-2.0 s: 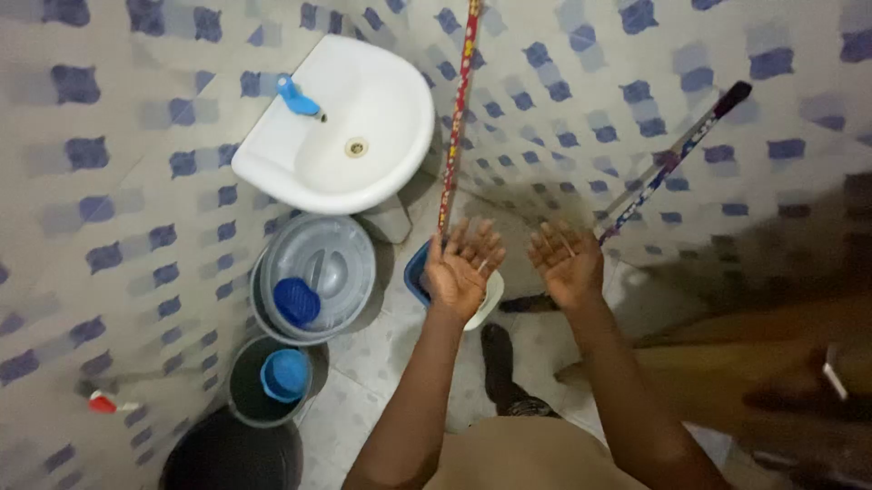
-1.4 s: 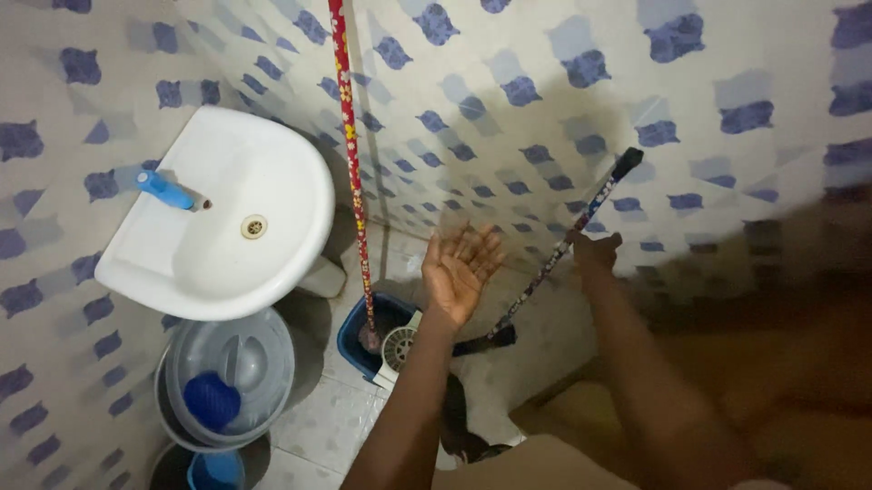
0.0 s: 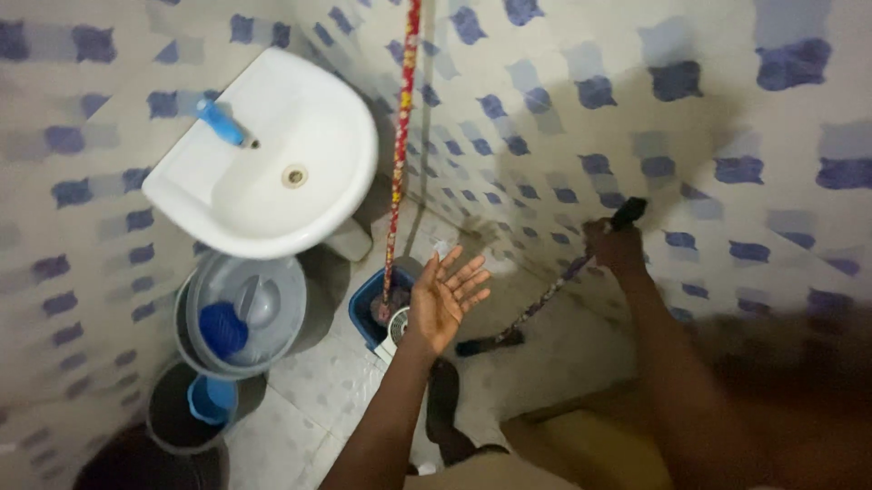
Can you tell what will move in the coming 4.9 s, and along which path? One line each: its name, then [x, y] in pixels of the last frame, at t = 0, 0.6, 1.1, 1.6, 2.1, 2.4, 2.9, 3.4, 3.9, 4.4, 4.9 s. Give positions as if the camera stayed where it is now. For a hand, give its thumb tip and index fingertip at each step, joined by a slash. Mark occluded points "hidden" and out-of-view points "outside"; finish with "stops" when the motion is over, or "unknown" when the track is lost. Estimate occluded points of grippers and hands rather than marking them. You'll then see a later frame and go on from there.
broom with blue floral handle and black grip: [561, 279] [433, 433] outside outside outside outside outside outside outside outside outside
left hand: [433, 255]/[460, 246] [359, 354]/[390, 322] outside outside outside outside outside outside outside outside outside
right hand: [589, 228]/[590, 235] [448, 262]/[477, 278] outside outside outside outside outside outside outside outside outside

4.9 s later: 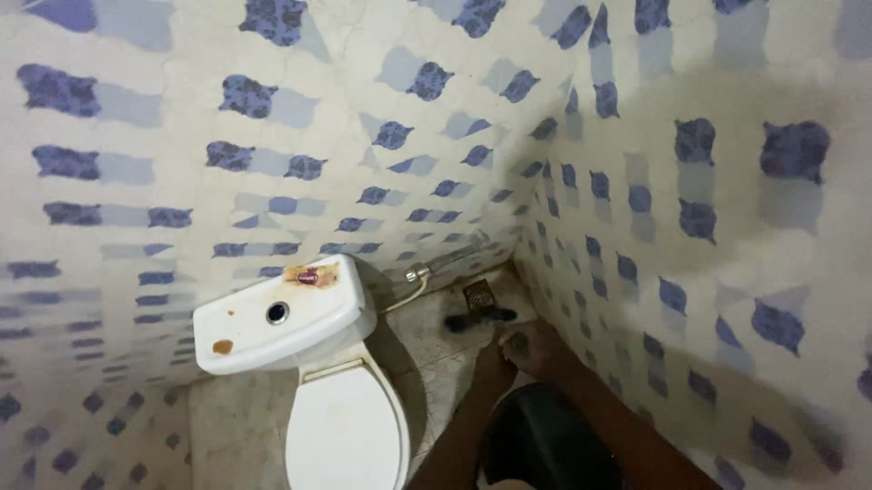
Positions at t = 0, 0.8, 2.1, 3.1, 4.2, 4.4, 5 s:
broom with blue floral handle and black grip: [500, 335] [511, 342] [477, 336] [476, 337] [520, 301] [547, 291] [559, 292]
left hand: [514, 350]/[496, 318] [541, 369]/[522, 348] [514, 354]/[505, 357] [492, 342]/[491, 340] [558, 318]/[556, 320] [563, 314]/[564, 303] [576, 311]/[568, 301]
right hand: [503, 348]/[504, 341] [522, 356]/[524, 357] [495, 361]/[491, 355] [484, 340]/[492, 340] [560, 311]/[563, 311] [568, 321]/[568, 308] [561, 315]/[562, 299]

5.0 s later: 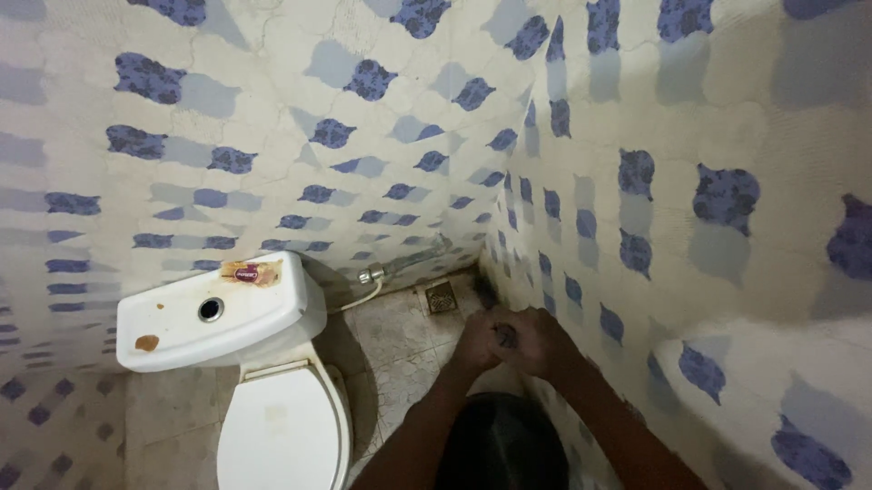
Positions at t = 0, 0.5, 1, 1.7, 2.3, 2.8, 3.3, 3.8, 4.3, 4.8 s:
broom with blue floral handle and black grip: [496, 317] [426, 327] [371, 335] [348, 365] [419, 408] [428, 475] outside [344, 431] [315, 415] [299, 415]
left hand: [515, 336]/[509, 325] [469, 335]/[462, 323] [415, 341]/[416, 338] [391, 362]/[392, 347] [462, 390]/[463, 387] [469, 445]/[453, 453] outside [360, 459]/[358, 427] [363, 409]/[363, 413] [329, 418]/[335, 410]
right hand: [488, 345]/[494, 326] [438, 338]/[449, 334] [396, 356]/[396, 346] [363, 387]/[362, 372] [432, 423]/[437, 409] outside/[454, 472] outside [361, 480]/[346, 468] [327, 431]/[329, 421] [304, 444]/[305, 425]

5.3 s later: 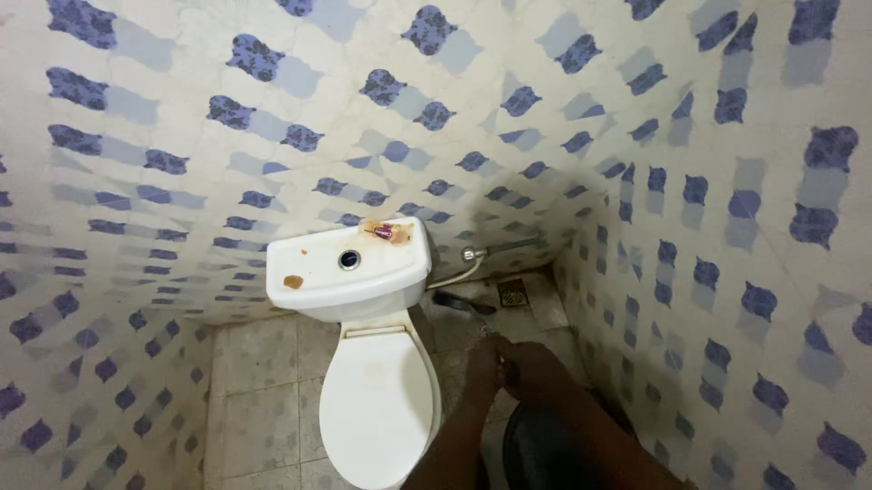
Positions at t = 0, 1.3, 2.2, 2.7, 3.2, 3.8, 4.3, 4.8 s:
broom with blue floral handle and black grip: [485, 331] outside outside outside [193, 484] [190, 404] [184, 372] [148, 383]
left hand: [508, 352]/[508, 351] outside outside outside [245, 456]/[250, 453] [219, 428]/[224, 417] [211, 402]/[213, 390] [170, 425]/[173, 414]
right hand: [504, 377]/[500, 353] outside outside outside outside [153, 446]/[171, 435] [143, 414]/[157, 402] [96, 421]/[110, 415]

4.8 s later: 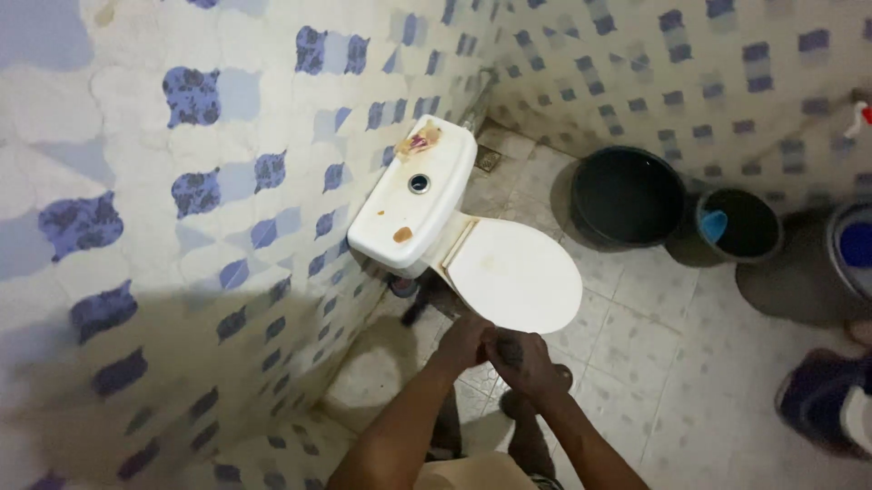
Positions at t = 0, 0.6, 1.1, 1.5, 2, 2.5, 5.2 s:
broom with blue floral handle and black grip: [461, 324] [450, 357] [448, 367] [452, 365] [463, 363] [486, 369] [430, 337]
left hand: [495, 343]/[489, 337] [474, 391]/[469, 377] [484, 403]/[479, 388] [484, 388]/[474, 385] [494, 391]/[486, 382] [519, 384]/[506, 375] [462, 346]/[460, 335]
right hand: [487, 347]/[485, 340] [468, 404]/[467, 386] [480, 414]/[482, 400] [487, 405]/[487, 396] [501, 410]/[500, 397] [524, 400]/[522, 387] outside

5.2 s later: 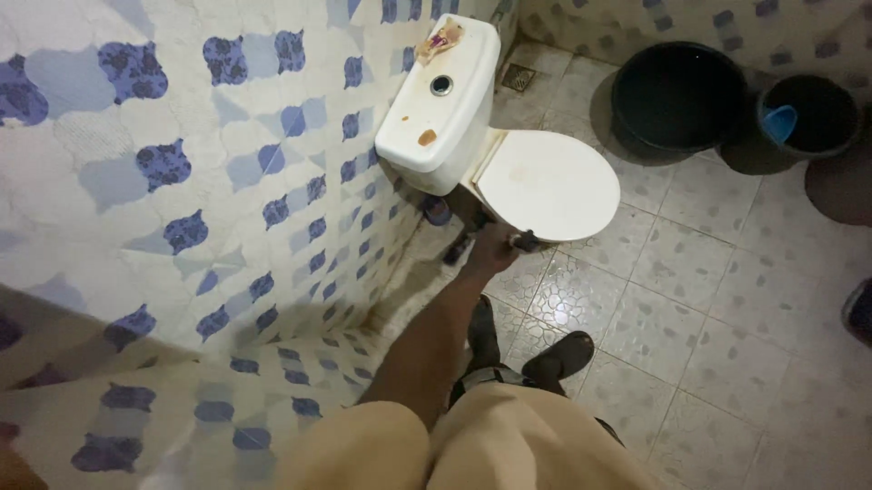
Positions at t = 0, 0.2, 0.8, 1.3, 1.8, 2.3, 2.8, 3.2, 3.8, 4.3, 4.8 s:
broom with blue floral handle and black grip: [490, 242] [521, 264] [492, 254] [481, 275] [443, 276] [432, 248] [443, 256] [437, 262] [441, 283] [493, 310] [542, 329]
left hand: [524, 248]/[520, 239] [543, 264]/[546, 252] [527, 272]/[521, 262] [516, 295]/[509, 296] [478, 291]/[470, 291] [468, 272]/[461, 269] [474, 281]/[467, 281] [470, 289]/[458, 291] [476, 300]/[468, 300] [524, 324]/[517, 323] [575, 342]/[568, 338]
right hand: [599, 455]/[594, 424] [594, 389]/[594, 369] [514, 273]/[534, 272] [518, 289]/[529, 299] [468, 289]/[489, 299] [461, 267]/[479, 275] [471, 282]/[489, 292] [465, 285]/[485, 297] [473, 314]/[488, 317] [540, 335]/[558, 338] [603, 356]/[615, 358]

